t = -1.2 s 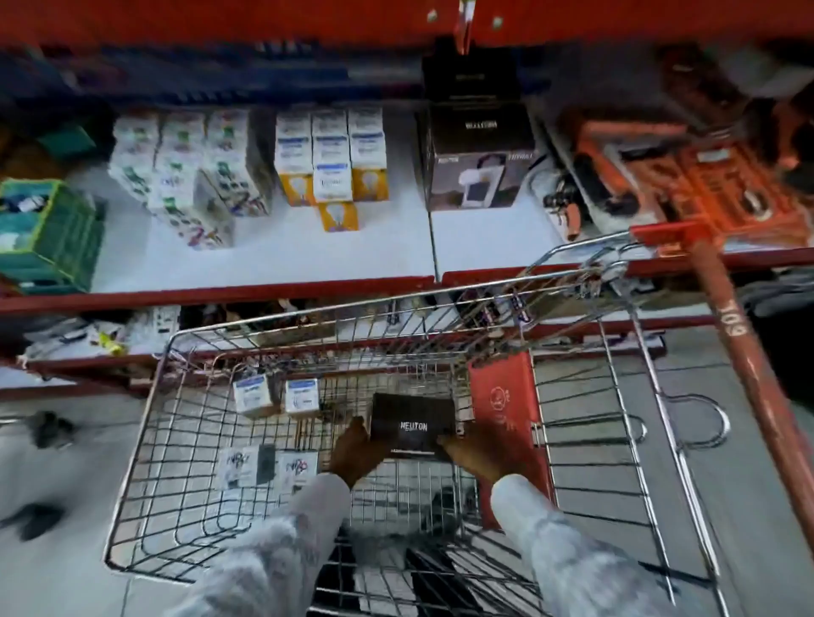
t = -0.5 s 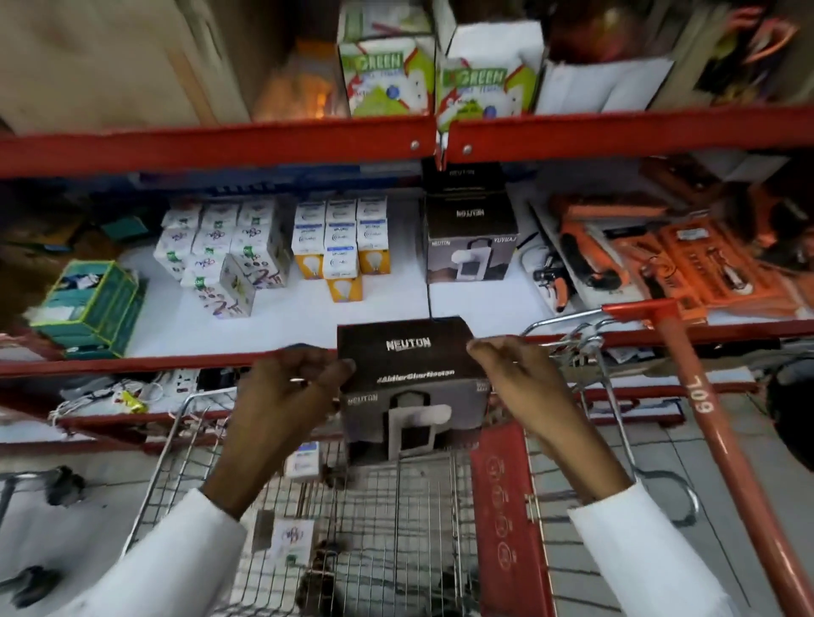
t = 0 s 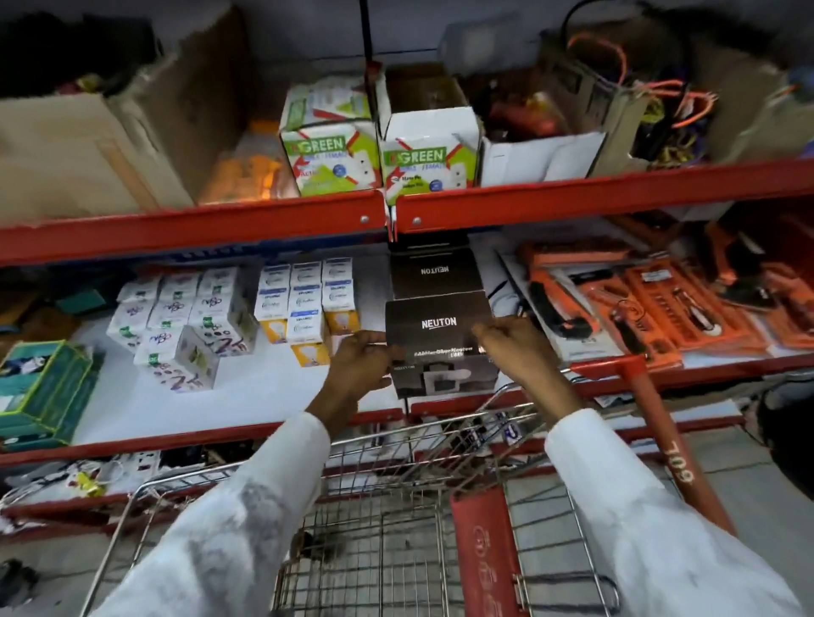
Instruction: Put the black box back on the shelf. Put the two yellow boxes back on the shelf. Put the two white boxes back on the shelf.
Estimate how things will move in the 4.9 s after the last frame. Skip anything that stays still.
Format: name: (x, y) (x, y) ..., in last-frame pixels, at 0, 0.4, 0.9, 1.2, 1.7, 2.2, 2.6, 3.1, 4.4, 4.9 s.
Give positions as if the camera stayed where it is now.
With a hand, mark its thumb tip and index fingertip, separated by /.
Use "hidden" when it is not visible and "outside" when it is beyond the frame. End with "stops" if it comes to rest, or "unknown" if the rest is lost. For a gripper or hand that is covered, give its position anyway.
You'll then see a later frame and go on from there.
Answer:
black Neuton box: (440, 343) (447, 343) (457, 341) stops
yellow and white bulb box: (220, 542) (220, 542) (220, 542) (209, 539) (189, 532) (56, 427) (104, 385) (101, 379) (229, 348) (229, 348)
yellow and white bulb box: (273, 544) (273, 544) (273, 544) (273, 544) (244, 528) (187, 399) (215, 369) (224, 360) (338, 332) (340, 334)
left hand: (404, 350)/(402, 345) (401, 357)/(383, 334) (204, 550)/(209, 518) (212, 573)/(224, 512) (168, 565)/(190, 505) (47, 459)/(58, 391) (97, 402)/(111, 345) (106, 386)/(117, 338) (222, 397)/(230, 361) outside/(216, 590)
right hand: (475, 322)/(474, 343) (464, 347)/(478, 334) (306, 524)/(312, 481) (271, 568)/(264, 511) (217, 565)/(233, 504) (140, 435)/(161, 367) (178, 394)/(192, 336) (188, 380)/(197, 326) (322, 370)/(317, 327) outside/(252, 592)

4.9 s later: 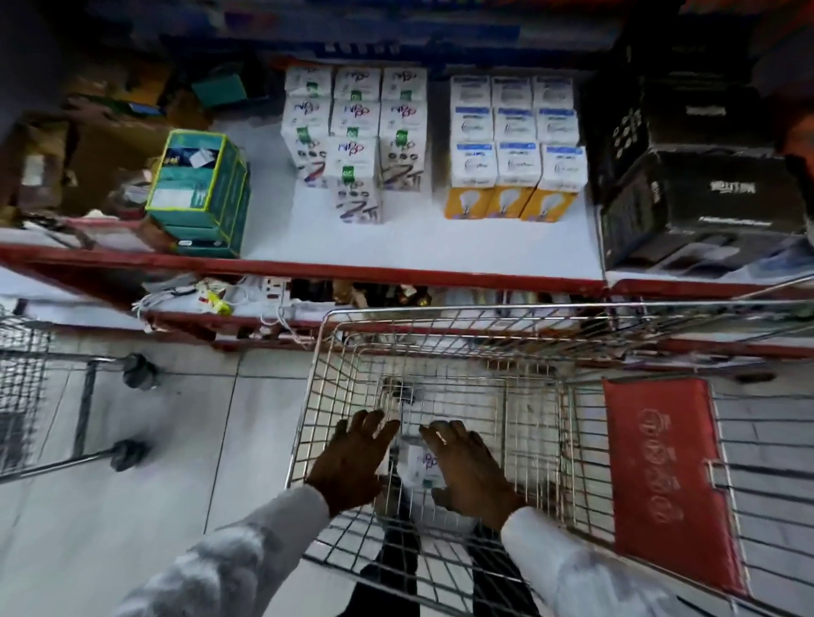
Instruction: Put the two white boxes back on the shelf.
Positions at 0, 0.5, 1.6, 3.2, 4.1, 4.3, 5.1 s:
black Neuton box: (706, 214) (706, 214) (706, 214) (706, 214) (706, 214) (706, 214) (685, 215)
yellow and white bulb box: (471, 181) (471, 181) (471, 181) (471, 181) (478, 165) (480, 162) (509, 161)
yellow and white bulb box: (557, 182) (557, 182) (557, 182) (557, 182) (561, 174) (560, 174) (592, 167)
white Nippo box: (384, 463) (366, 420) (312, 174) (301, 170) stops
white Nippo box: (424, 466) (432, 423) (399, 176) stops
left hand: (381, 477)/(394, 417) (362, 450)/(369, 383) (301, 192)/(307, 141) (337, 217)/(339, 222) unknown
right hand: (433, 487)/(425, 424) (434, 462)/(434, 396) (399, 197)/(405, 135) (463, 190)/(458, 204) (559, 167)/(562, 173) (558, 167)/(566, 173) (768, 199)/outside

